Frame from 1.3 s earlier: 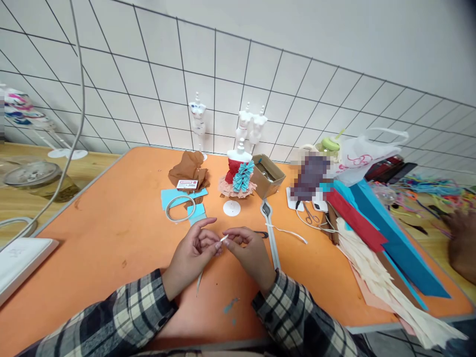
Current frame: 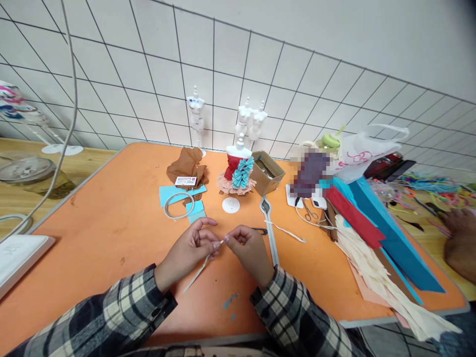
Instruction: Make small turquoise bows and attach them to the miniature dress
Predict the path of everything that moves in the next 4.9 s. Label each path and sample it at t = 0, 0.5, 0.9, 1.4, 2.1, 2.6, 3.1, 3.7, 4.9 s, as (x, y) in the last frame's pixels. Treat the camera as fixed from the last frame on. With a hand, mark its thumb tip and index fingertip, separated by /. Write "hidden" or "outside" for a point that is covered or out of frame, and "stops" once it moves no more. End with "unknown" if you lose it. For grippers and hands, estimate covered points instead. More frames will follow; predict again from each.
thin white tape strip: (204, 265) (213, 249) (217, 275) (291, 244) (284, 237) (285, 252) (289, 245) (286, 239) (239, 233)
tiny turquoise paper scrap: (226, 304) (226, 304) (226, 304) (223, 283) (219, 260) (219, 261) (219, 262) (219, 263) (223, 258)
left hand: (221, 244)/(216, 228) (218, 243)/(216, 228) (217, 243)/(222, 236) (233, 291)/(240, 297) (222, 253)/(225, 258) (222, 253)/(224, 258) (222, 253)/(225, 258) (221, 253)/(225, 260) (207, 227)/(215, 235)
right hand: (224, 239)/(228, 243) (223, 242)/(218, 241) (238, 245)/(239, 244) (269, 233)/(273, 225) (272, 224)/(273, 222) (274, 228)/(273, 231) (269, 227)/(273, 232) (270, 229)/(276, 232) (253, 219)/(227, 215)

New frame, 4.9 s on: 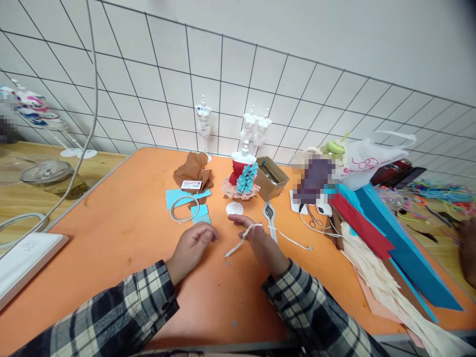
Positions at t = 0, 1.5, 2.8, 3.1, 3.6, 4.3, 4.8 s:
thin white tape strip: (243, 237) (192, 265) (215, 257) (262, 222) (291, 256) (284, 241) (284, 241)
left hand: (212, 231)/(219, 238) (220, 248)/(211, 257) (220, 249)/(218, 258) (214, 235)/(222, 256) (233, 275)/(233, 275) (227, 269)/(231, 272) (223, 259)/(229, 257)
right hand: (257, 224)/(232, 219) (233, 238)/(232, 235) (224, 241)/(220, 238) (258, 229)/(255, 230) (275, 233)/(281, 241) (301, 226)/(310, 243) (313, 245)/(308, 243)

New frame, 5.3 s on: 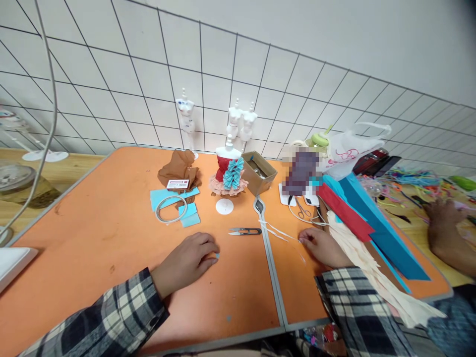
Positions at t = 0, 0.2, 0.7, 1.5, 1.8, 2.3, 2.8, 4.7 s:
black thread snips: (245, 231) (245, 231) (245, 231) (242, 232) (244, 226) (246, 217) (235, 230) (222, 237)
small folded turquoise paper sheet: (189, 215) (189, 215) (189, 215) (192, 215) (191, 215) (184, 213) (214, 232) hidden
narrow turquoise paper scrap: (217, 256) (213, 256) (217, 240) (221, 219) stops
left hand: (215, 256)/(217, 256) (214, 255)/(211, 258) (217, 228)/(220, 228) (190, 219)/(191, 221) (191, 214)/(192, 205) (179, 208)/(177, 205) (213, 228)/(210, 218) unknown
right hand: (302, 238)/(301, 241) (308, 235)/(307, 239) (297, 224)/(295, 224) (240, 232)/(242, 227) (242, 229)/(246, 229) (241, 220)/(243, 217) (220, 236)/(225, 233) (223, 234)/(219, 245)

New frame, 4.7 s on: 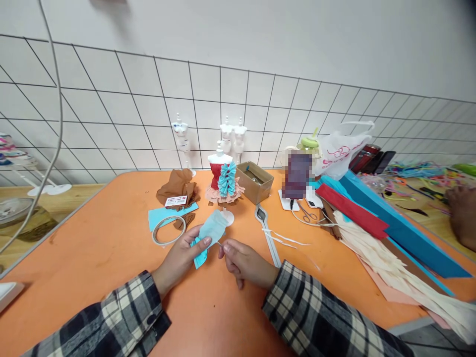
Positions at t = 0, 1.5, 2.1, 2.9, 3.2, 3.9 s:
black thread snips: (223, 248) (227, 249) (226, 250) (227, 252) stops
small folded turquoise paper sheet: hidden (214, 239) (213, 249) (209, 255) (209, 254) (209, 252)

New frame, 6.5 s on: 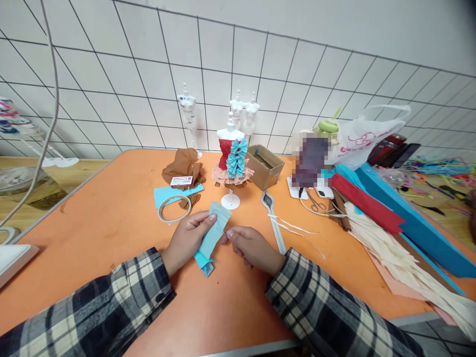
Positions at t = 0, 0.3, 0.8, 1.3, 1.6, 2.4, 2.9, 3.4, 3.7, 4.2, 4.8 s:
small folded turquoise paper sheet: (213, 237) (214, 237) (214, 235) (219, 232) (221, 230) (218, 230) (220, 228) (221, 229) (222, 230) (222, 232) (218, 238)
left hand: (219, 217)/(220, 230) (219, 217)/(221, 230) (220, 218)/(225, 226) (226, 232)/(226, 212) (223, 226)/(225, 206) (221, 223)/(218, 199) (221, 223)/(217, 199) (222, 226)/(218, 200) (224, 228)/(218, 200) (223, 231)/(220, 199) (224, 235)/(225, 235)
right hand: (225, 231)/(223, 245) (226, 231)/(223, 243) (227, 231)/(226, 244) (229, 228)/(227, 243) (230, 227)/(228, 241) (230, 224)/(227, 240) (229, 226)/(227, 241) (228, 226)/(227, 241) (227, 227)/(230, 242) (226, 230)/(230, 243) (228, 231)/(234, 245)

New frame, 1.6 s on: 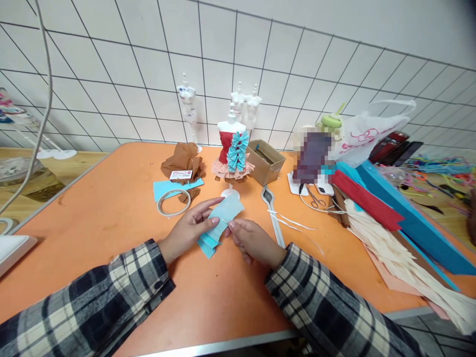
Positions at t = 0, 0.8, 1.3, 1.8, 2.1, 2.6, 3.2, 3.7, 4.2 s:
small folded turquoise paper sheet: (220, 224) (217, 225) (219, 223) (220, 223) (221, 224) (221, 226) (217, 232) (218, 235) (217, 239)
left hand: (222, 220)/(224, 201) (221, 217)/(217, 193) (220, 217)/(216, 193) (221, 220)/(218, 194) (223, 222)/(218, 194) (222, 225)/(220, 194) (223, 229)/(224, 229) (228, 232)/(227, 239) (226, 236)/(224, 247)

